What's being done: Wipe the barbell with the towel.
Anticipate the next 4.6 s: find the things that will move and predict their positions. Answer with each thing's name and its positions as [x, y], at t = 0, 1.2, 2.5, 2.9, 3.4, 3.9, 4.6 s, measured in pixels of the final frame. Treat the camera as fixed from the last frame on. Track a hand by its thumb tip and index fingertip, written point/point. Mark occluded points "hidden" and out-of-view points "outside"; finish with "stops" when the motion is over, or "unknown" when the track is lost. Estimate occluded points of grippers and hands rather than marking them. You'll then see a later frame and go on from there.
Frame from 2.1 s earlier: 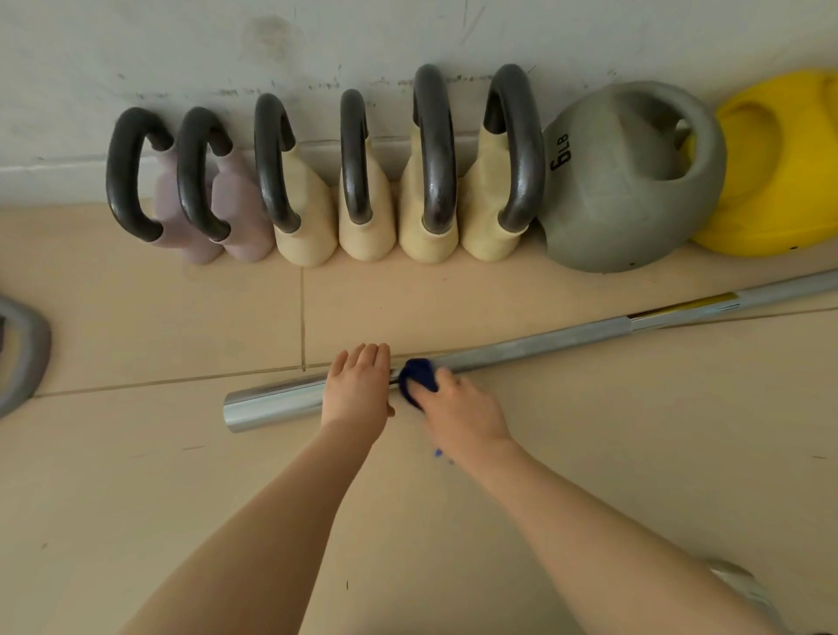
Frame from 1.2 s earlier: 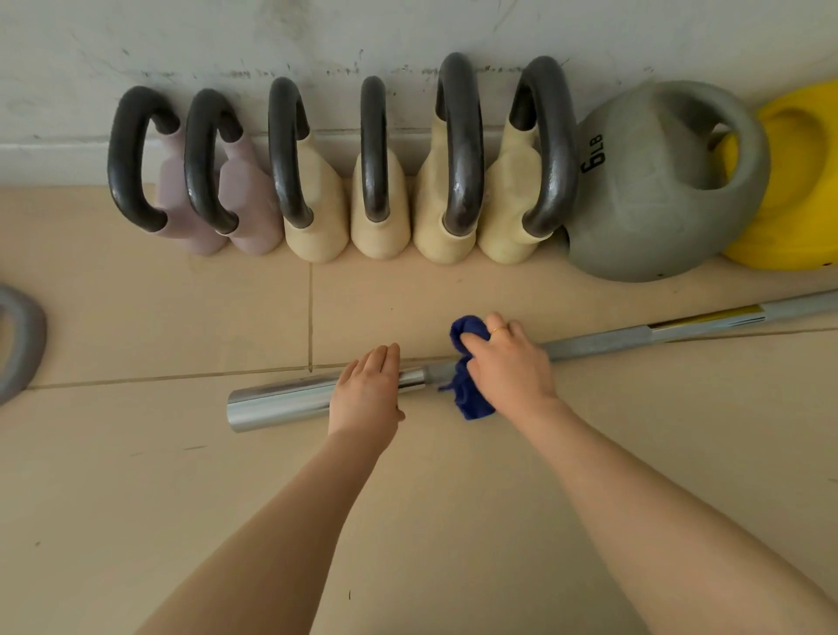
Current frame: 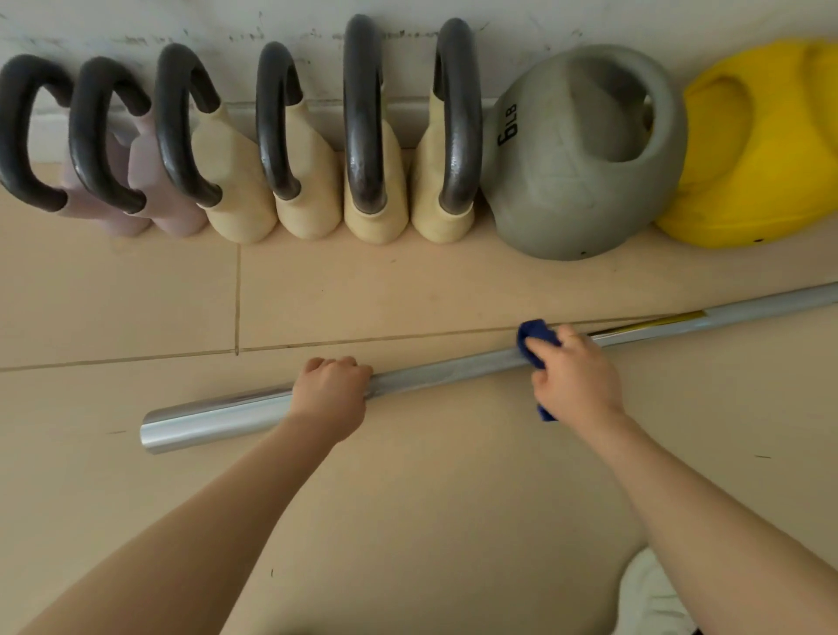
blue towel: [538, 354] [483, 448] [473, 410] [322, 463] [333, 505] [288, 530] [326, 466]
silver barbell: [648, 327] [676, 403] [654, 377] [647, 381] [641, 378] [637, 381] [627, 352]
left hand: [351, 381]/[365, 369] [345, 457]/[361, 434] [342, 434]/[311, 374] [298, 451]/[313, 410] [318, 439]/[310, 401] [316, 431]/[313, 397] [301, 388]/[306, 359]
right hand: [544, 370]/[539, 349] [477, 433]/[477, 427] [461, 410]/[459, 402] [325, 412]/[319, 426] [343, 489]/[318, 442] [307, 486]/[288, 494] [336, 454]/[312, 404]

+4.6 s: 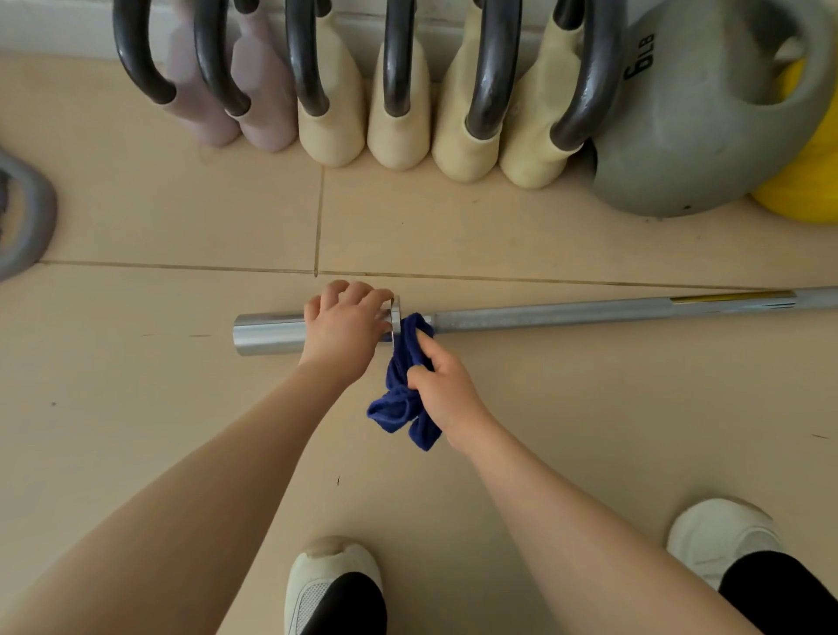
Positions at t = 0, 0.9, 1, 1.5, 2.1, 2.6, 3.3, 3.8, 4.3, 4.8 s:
blue towel: [405, 386] [446, 277] [428, 289] [532, 287] [527, 282] [576, 286] [639, 279] [569, 290] [503, 304] [459, 317]
silver barbell: [733, 302] [725, 279] [727, 277] [731, 275] [736, 278] [736, 279] [744, 275] [738, 274] [747, 271] [747, 272]
left hand: [384, 311]/[386, 285] [400, 298]/[404, 267] [397, 293]/[405, 267] [388, 307]/[425, 282] [458, 307]/[479, 265] [501, 294]/[502, 277] [505, 285]/[503, 277] [506, 284]/[504, 275] [433, 309]/[454, 270] [421, 306]/[443, 268]
right hand: [416, 376]/[394, 327] [432, 311]/[425, 283] [431, 309]/[424, 293] [529, 306]/[529, 283] [522, 326]/[524, 295] [562, 316]/[571, 283] [622, 302]/[621, 279] [566, 315]/[558, 282] [513, 335]/[505, 283] [460, 351]/[448, 292]

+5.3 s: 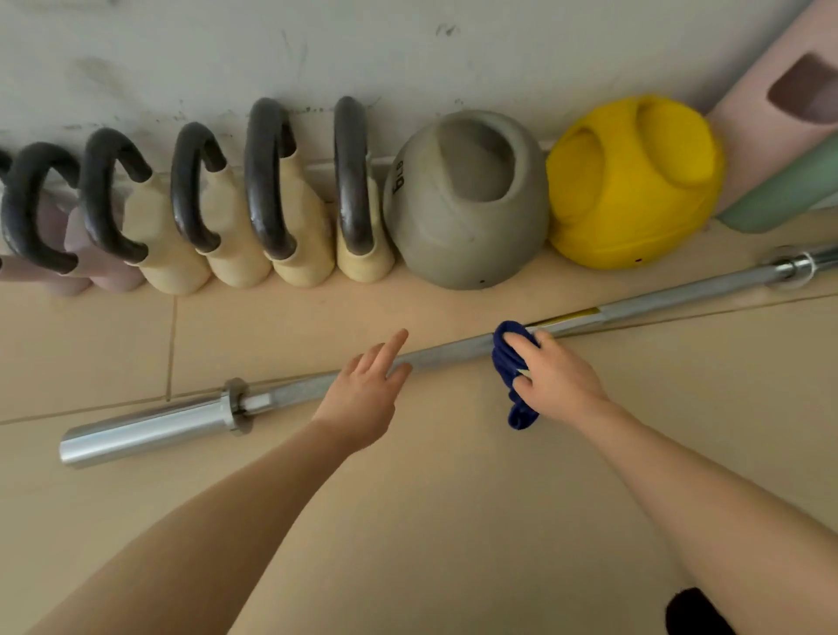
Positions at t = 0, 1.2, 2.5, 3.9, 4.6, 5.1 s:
blue towel: [512, 368] [681, 309] [759, 317] [664, 354] [644, 322] [619, 319]
silver barbell: [557, 325] [564, 345] [581, 384] [581, 382] [567, 361] [563, 347]
left hand: [391, 385]/[415, 352] [596, 335]/[586, 322] [632, 373]/[616, 354] [634, 367]/[619, 339] [608, 359]/[594, 336] [598, 334]/[582, 336]
right hand: [522, 369]/[513, 330] [697, 334]/[683, 320] [774, 322]/[762, 318] [680, 377]/[661, 349] [642, 369]/[641, 351] [647, 331]/[637, 335]

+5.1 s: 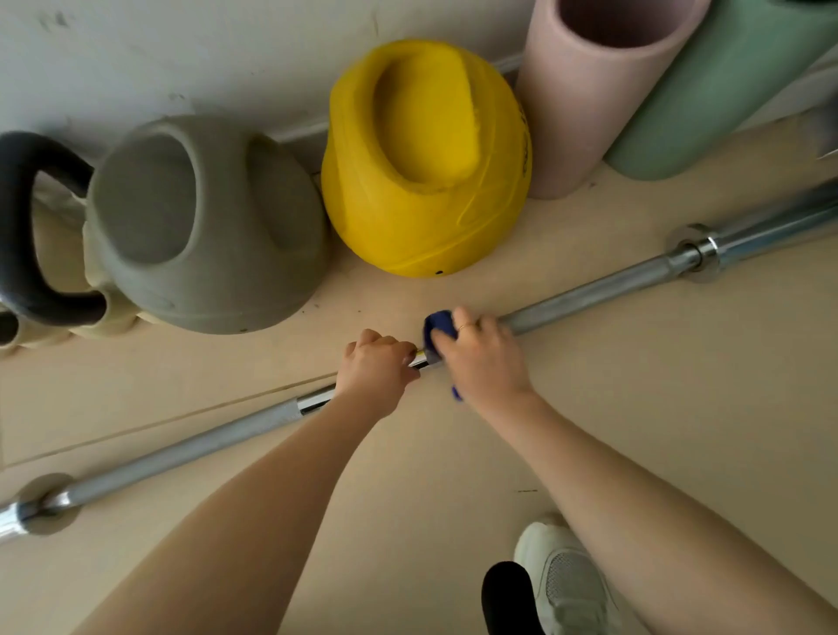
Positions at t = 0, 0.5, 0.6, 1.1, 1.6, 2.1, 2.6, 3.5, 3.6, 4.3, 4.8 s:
blue towel: [440, 338] [501, 294] [532, 287] [536, 274] [624, 243] [599, 244] [457, 320] [414, 330] [432, 330] [530, 335] [596, 298]
silver barbell: [367, 382] [356, 363] [355, 364] [356, 352] [372, 342] [373, 328] [359, 334] [344, 344] [343, 349] [362, 385] [372, 390]
left hand: [418, 357]/[408, 357] [406, 337]/[405, 330] [403, 337]/[403, 329] [427, 352]/[429, 315] [448, 330]/[473, 301] [459, 291]/[470, 266] [415, 317]/[421, 286] [376, 323]/[396, 295] [372, 331]/[394, 302] [448, 352]/[450, 322] [444, 353]/[460, 316]
right hand: [471, 350]/[463, 355] [526, 307]/[515, 300] [549, 312]/[537, 293] [558, 316]/[541, 282] [631, 281]/[618, 242] [583, 267]/[582, 236] [463, 370]/[456, 325] [420, 355]/[410, 320] [437, 340]/[428, 309] [512, 352]/[508, 344] [618, 330]/[611, 304]

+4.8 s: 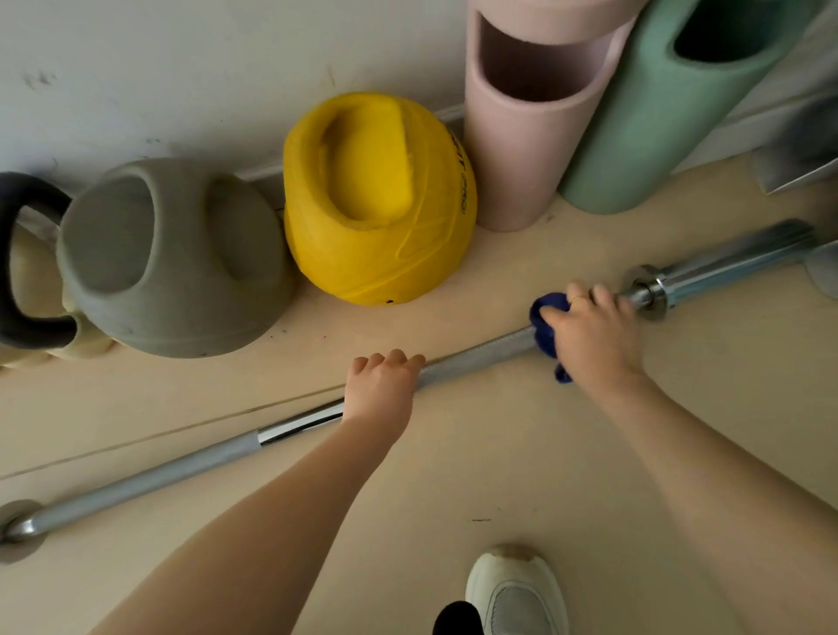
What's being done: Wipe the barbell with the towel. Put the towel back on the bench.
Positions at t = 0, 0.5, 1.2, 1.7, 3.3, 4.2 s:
blue towel: [551, 327] [649, 312] [476, 361] [441, 318] hidden hidden
silver barbell: [321, 415] [339, 412] [300, 418] stops
left hand: [402, 379]/[420, 343] [465, 351]/[480, 326] [459, 335]/[469, 291] [459, 250]/[425, 255] unknown
right hand: [573, 358]/[566, 333] [611, 306]/[604, 300] [471, 324]/[453, 318] [512, 198]/[457, 198] unknown

